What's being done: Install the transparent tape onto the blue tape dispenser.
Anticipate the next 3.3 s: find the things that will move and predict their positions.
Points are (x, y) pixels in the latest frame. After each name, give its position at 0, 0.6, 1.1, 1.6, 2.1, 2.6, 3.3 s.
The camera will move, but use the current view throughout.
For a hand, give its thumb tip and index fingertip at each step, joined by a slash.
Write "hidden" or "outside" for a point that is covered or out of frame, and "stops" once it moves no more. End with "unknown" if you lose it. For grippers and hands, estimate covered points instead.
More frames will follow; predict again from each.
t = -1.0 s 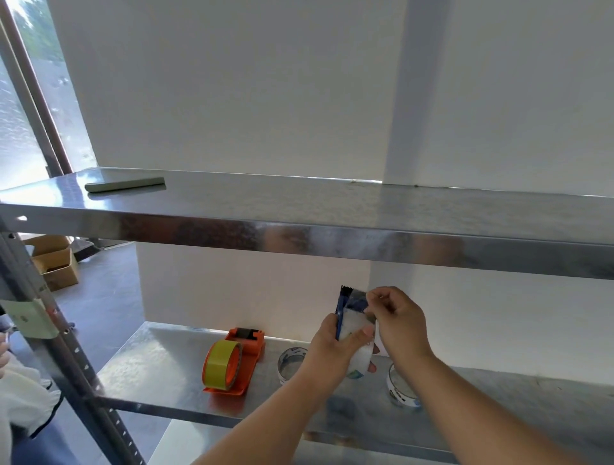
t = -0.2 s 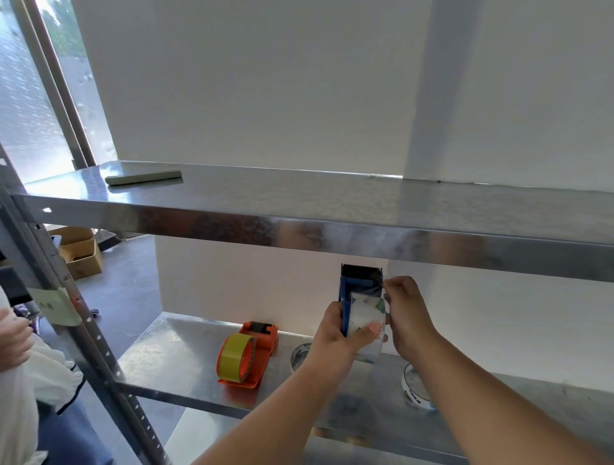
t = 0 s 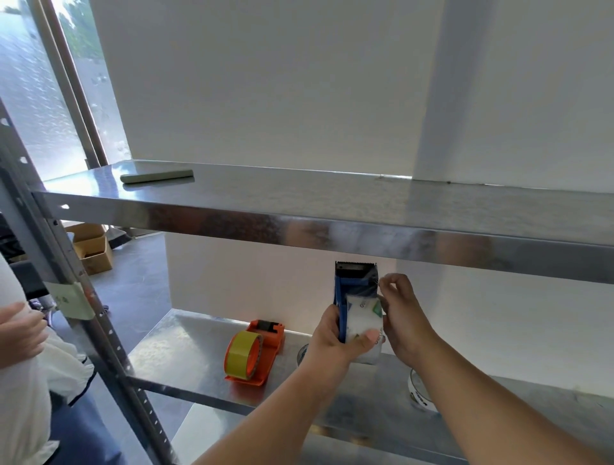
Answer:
blue tape dispenser: (354, 297) (338, 308) (335, 311) (337, 319) (336, 324) stops
transparent tape roll: (364, 326) (350, 351) (348, 353) (343, 363) (336, 367) (334, 371) (328, 366)
left hand: (377, 333)/(366, 311) (359, 307)/(356, 326) (364, 328)/(349, 332) (357, 343)/(351, 343) (348, 345)/(344, 348) (355, 355)/(341, 353) (344, 360)/(333, 351)
right hand: (381, 280)/(378, 285) (364, 289)/(362, 297) (372, 283)/(367, 288) (360, 286)/(355, 291) (358, 277)/(354, 281) (350, 275)/(347, 281) (347, 295)/(348, 297)

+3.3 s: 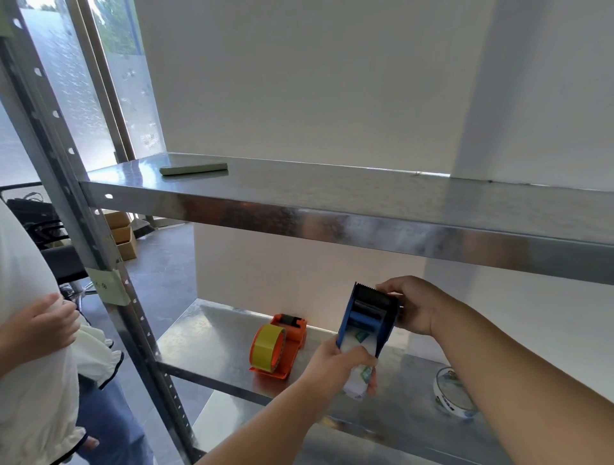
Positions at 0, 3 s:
blue tape dispenser: (366, 324) (378, 381)
transparent tape roll: (358, 364) (379, 392)
left hand: (375, 359)/(364, 349) (373, 348)/(352, 339)
right hand: (376, 294)/(377, 295) (383, 341)/(382, 356)

